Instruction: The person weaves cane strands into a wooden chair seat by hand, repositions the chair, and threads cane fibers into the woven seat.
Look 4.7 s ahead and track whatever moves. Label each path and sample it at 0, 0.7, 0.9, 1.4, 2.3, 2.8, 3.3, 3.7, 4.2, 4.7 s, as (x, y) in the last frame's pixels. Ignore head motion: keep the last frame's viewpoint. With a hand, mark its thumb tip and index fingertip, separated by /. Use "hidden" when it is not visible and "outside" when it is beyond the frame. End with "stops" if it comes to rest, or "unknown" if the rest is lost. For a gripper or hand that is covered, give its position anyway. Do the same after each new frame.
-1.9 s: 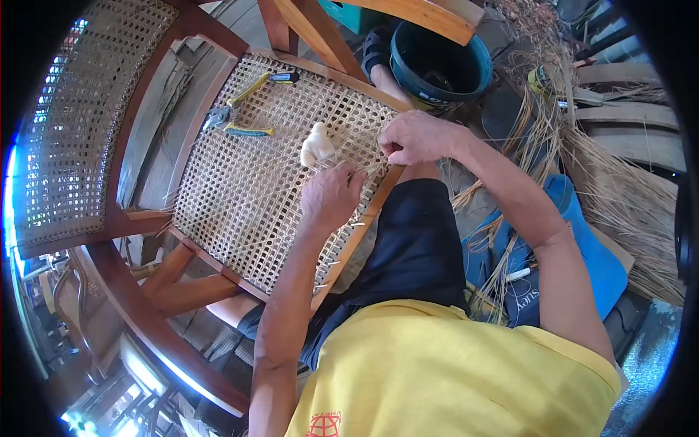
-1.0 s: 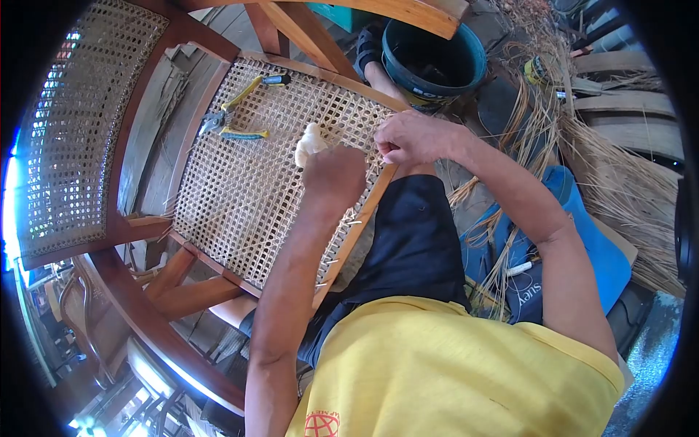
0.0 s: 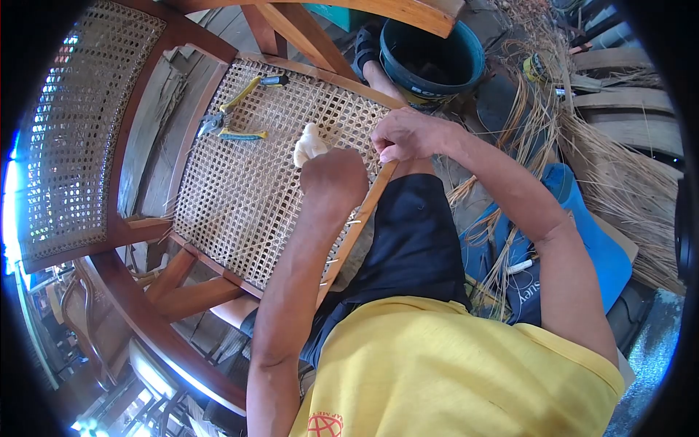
thin cane strand: (374, 162) (373, 164) (373, 159) (334, 181) (372, 163) (364, 171) (318, 174) (357, 170) (356, 173) (289, 195)
left hand: (365, 171)/(347, 174) (367, 169)/(349, 173) (369, 166)/(356, 171) (286, 212)/(279, 223) (356, 177)/(344, 180) (354, 174)/(343, 189) (302, 187)/(297, 201) (337, 179)/(329, 187) (351, 176)/(342, 195) (270, 208)/(269, 223)
right hand: (386, 159)/(385, 151) (385, 159)/(382, 153) (385, 161)/(382, 154) (372, 142)/(369, 122) (385, 147)/(389, 143) (376, 166)/(377, 162) (338, 167)/(337, 162) (371, 151)/(371, 152) (361, 169)/(364, 166) (310, 189)/(315, 184)

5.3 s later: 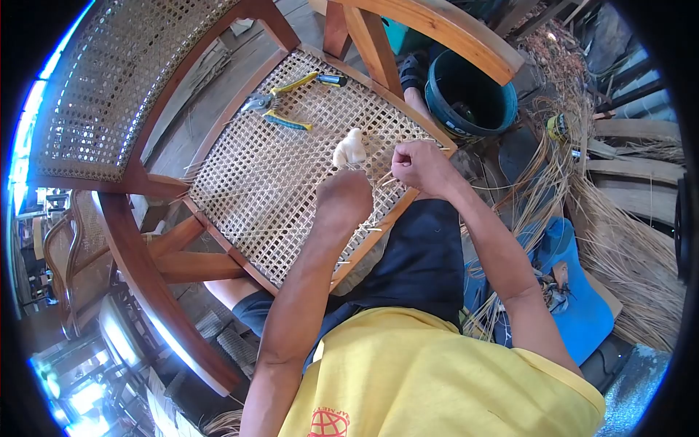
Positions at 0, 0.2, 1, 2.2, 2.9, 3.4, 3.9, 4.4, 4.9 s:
thin cane strand: (382, 179) (378, 182) (355, 175) (324, 187) (297, 208) (225, 201) (359, 212) (363, 187) (328, 207)
left hand: (358, 195)/(354, 195) (365, 190)/(358, 196) (329, 182)/(324, 192) (221, 223)/(224, 240) (344, 259)/(337, 264) (343, 260)/(337, 266) (326, 249)/(325, 251) (318, 191)/(316, 196) (299, 249)/(297, 250)
right hand: (399, 163)/(402, 166) (388, 173)/(393, 174) (367, 175)/(373, 172) (362, 190)/(360, 179) (276, 199)/(279, 195) (215, 200)/(219, 201) (349, 75)/(336, 66) (406, 179)/(403, 169) (335, 197)/(339, 193)

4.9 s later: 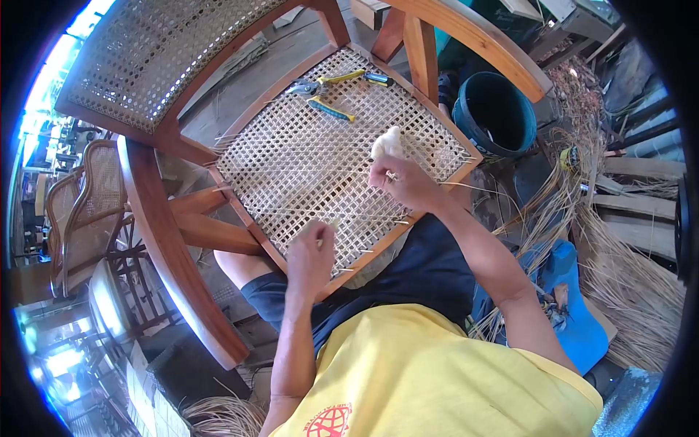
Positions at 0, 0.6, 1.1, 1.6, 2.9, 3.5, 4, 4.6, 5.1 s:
thin cane strand: (369, 189) (383, 175) (388, 171) (396, 170) (369, 169) (374, 178) (371, 178) (342, 167) (368, 175)
left hand: (329, 229)/(325, 231) (430, 226)/(426, 220) (361, 184)/(356, 190) (365, 187)/(357, 188) (354, 183)/(347, 187) (365, 180)/(357, 190) (362, 177)/(346, 191) (332, 171)/(323, 179) (353, 183)/(346, 186)
right hand: (372, 183)/(376, 181) (394, 153)/(396, 156) (417, 166)/(418, 169) (416, 164)/(418, 166) (390, 171)/(395, 171) (387, 170)/(390, 171) (388, 179)/(386, 174) (367, 168)/(368, 168) (382, 164)/(385, 165)

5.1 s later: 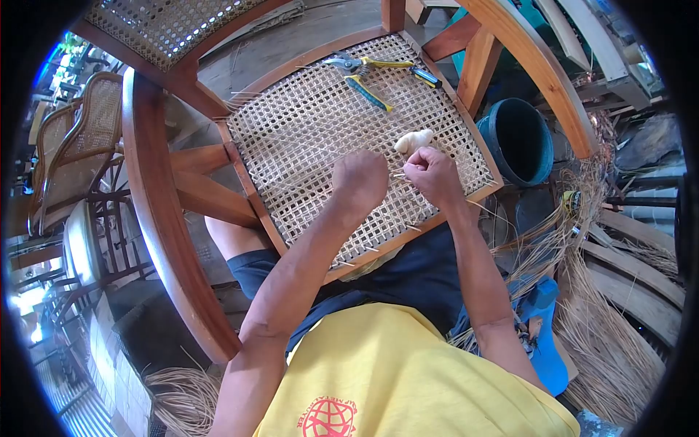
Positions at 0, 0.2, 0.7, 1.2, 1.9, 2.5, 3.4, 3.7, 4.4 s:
thin cane strand: (398, 175) (387, 170) (348, 153) (383, 171) (374, 172) (346, 164) (367, 167) (362, 167) (354, 172)
left hand: (376, 177)/(367, 178) (373, 174)/(367, 176) (334, 154)/(315, 164) (364, 171)/(352, 172) (359, 150)/(354, 174) (317, 159)/(298, 170) (352, 168)/(345, 173) (350, 159)/(350, 175) (338, 163)/(319, 173)
right hand: (411, 166)/(413, 167) (395, 173)/(397, 173) (366, 153)/(361, 155) (390, 162)/(399, 165) (383, 163)/(390, 164) (380, 165)/(379, 142) (373, 159)/(383, 158) (369, 160)/(378, 162) (374, 169)/(379, 164)

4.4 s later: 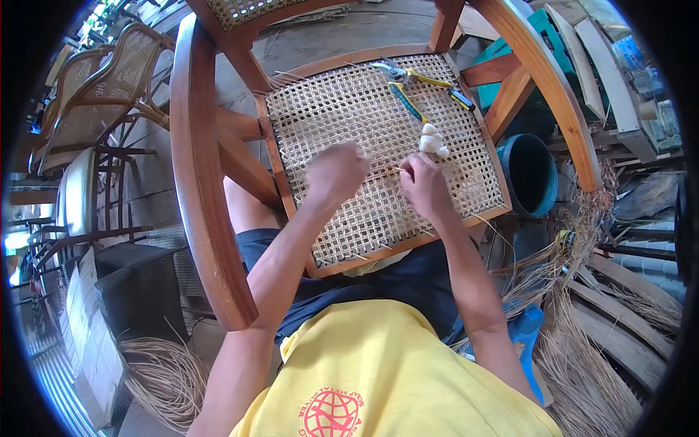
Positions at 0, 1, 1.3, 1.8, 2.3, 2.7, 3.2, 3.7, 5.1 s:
thin cane strand: (384, 170) (409, 195) (423, 192) (410, 181) (397, 179) (401, 180) (398, 181) (406, 181) (320, 135)
small metal knife blade: hidden (368, 196) (366, 188) (396, 153) (334, 132) (389, 148) (378, 141) (335, 135) (254, 252)
left hand: (373, 159)/(351, 165) (380, 192)/(363, 200) (377, 186)/(361, 193) (394, 158)/(380, 151) (331, 132)/(326, 133) (382, 154)/(373, 142) (371, 156)/(355, 155) (340, 148)/(318, 150) (232, 205)/(248, 203)
right hand: (403, 172)/(408, 168) (451, 212)/(427, 205) (460, 202)/(448, 198) (463, 187)/(451, 188) (443, 199)/(450, 186) (441, 198)/(444, 193) (438, 195)/(447, 192) (498, 212)/(504, 212) (606, 166)/(600, 155)

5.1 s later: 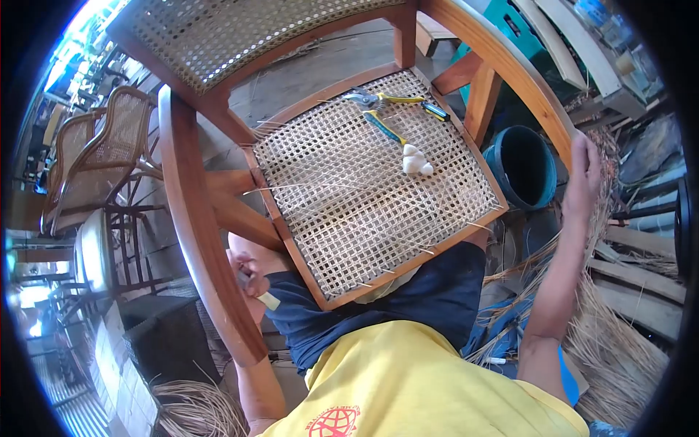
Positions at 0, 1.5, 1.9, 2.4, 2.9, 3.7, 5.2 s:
wooden armchair with woven cane seat: (360, 175) (378, 182) (379, 185) (361, 199) (353, 200) (333, 170) (362, 180)
small metal knife blade: (262, 296) (223, 228) (228, 229) (250, 291) (252, 294) (254, 301) (278, 282)
left hand: (236, 256)/(251, 252) (175, 180)/(215, 182) (175, 186)/(217, 183) (173, 250)/(221, 232) (171, 246)/(222, 231) (172, 241)/(205, 233) (261, 252)/(280, 263)
right hand: (588, 140)/(581, 129) (557, 135)/(566, 150) (558, 137)/(565, 144) (566, 142)/(572, 153) (568, 150)/(574, 158) (576, 149)/(577, 162) (517, 187)/(522, 175)

